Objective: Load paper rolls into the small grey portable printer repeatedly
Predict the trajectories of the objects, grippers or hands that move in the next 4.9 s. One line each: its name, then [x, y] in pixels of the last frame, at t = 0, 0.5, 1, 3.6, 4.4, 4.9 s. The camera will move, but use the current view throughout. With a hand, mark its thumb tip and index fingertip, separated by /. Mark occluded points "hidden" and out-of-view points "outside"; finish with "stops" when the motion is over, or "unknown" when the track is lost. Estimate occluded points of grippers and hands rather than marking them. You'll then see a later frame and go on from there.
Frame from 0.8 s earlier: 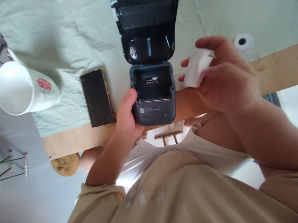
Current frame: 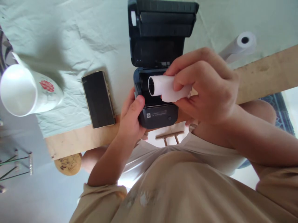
small grey portable printer: [156, 97] [157, 97] [156, 97] [160, 100] stops
thin paper roll with wide black core: [168, 87] [161, 90] [155, 96] hidden hidden hidden
left hand: [140, 92]/[147, 87] [143, 91]/[148, 86] [156, 105]/[143, 92] [142, 96]/[143, 81] [132, 88]/[150, 93] [132, 93]/[147, 91]
right hand: [175, 85]/[179, 91] [168, 94]/[172, 95] [159, 119]/[163, 111] [157, 104]/[155, 74] [167, 110]/[161, 80] [160, 120]/[159, 80]

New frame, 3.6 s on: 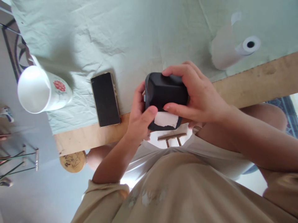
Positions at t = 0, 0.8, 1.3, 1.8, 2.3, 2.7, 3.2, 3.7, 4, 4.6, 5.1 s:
small grey portable printer: [165, 101] [167, 102] [166, 103] [166, 101] [172, 103] [166, 99] stops
thin paper roll with wide black core: hidden hidden hidden [168, 96] [173, 101] [213, 85] [208, 82] [196, 81] stops
white paper roll with narrow core: [239, 51] [239, 51] [239, 51] [239, 51] [239, 51] [239, 51] [239, 51] [239, 51] [239, 51] [239, 38] [238, 44]
left hand: [148, 97]/[149, 83] [139, 89]/[155, 94] [139, 93]/[153, 91] [150, 94]/[155, 89] [165, 103]/[162, 93] [157, 94]/[156, 90] [153, 94]/[156, 89] [160, 94]/[158, 89] stops
right hand: [163, 105]/[161, 76] [173, 110]/[168, 82] [165, 120]/[166, 82] unknown

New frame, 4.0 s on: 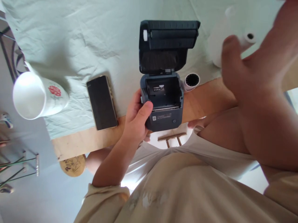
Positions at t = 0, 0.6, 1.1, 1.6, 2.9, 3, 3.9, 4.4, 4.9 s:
white paper roll with narrow core: [242, 43] [229, 38] [226, 44] [236, 38] [193, 81] [189, 85] [169, 97] [167, 99] [164, 104]
left hand: [154, 96]/[152, 91] [153, 96]/[152, 92] [153, 97]/[152, 93] [154, 97]/[152, 92] [154, 97]/[151, 90] [154, 97]/[152, 90] [154, 99]/[153, 92] [150, 101]/[153, 92] [157, 105]/[153, 91]
right hand: [224, 43]/[233, 6] [215, 59]/[238, 22] [209, 58]/[217, 30] [227, 38]/[235, 15] unknown

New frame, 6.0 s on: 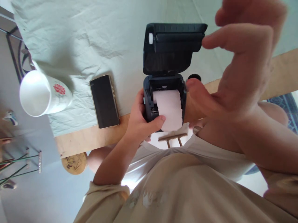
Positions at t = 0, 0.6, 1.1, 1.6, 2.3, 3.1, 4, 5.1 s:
right hand: [189, 83]/[194, 50] [173, 108]/[179, 100] [169, 111]/[176, 98] [171, 110]/[176, 96] [168, 105]/[166, 80] [168, 112]/[161, 84] [170, 111]/[160, 83] [170, 109]/[160, 81]

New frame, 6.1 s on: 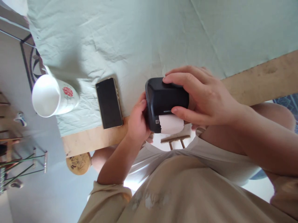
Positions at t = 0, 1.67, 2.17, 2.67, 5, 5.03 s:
white paper roll with narrow core: hidden hidden hidden [166, 96] [237, 51] [237, 51]
left hand: [145, 98]/[151, 99] [141, 90]/[153, 97] [146, 92]/[155, 90] [142, 93]/[153, 91] [154, 96]/[155, 92] [153, 96]/[154, 92]
right hand: [172, 110]/[164, 83] [169, 119]/[159, 85] [175, 111]/[176, 76] [189, 85]/[194, 81] [198, 87]/[193, 64] [193, 89]/[188, 68]

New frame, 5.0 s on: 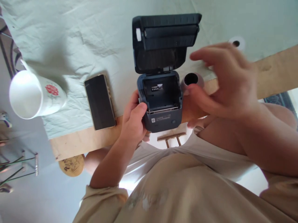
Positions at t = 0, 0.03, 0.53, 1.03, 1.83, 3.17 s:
thin paper roll with wide black core: [191, 82] [191, 82] [195, 72] [183, 96] [158, 98] hidden
left hand: [148, 96]/[149, 91] [147, 96]/[148, 91] [147, 96]/[149, 92] [149, 95]/[150, 90] [160, 109]/[151, 89] [139, 95]/[147, 87]
right hand: [193, 86]/[189, 61] [189, 88]/[183, 65] [190, 83]/[188, 53] [187, 103]/[164, 88] [164, 126]/[166, 120] [163, 104]/[161, 79]

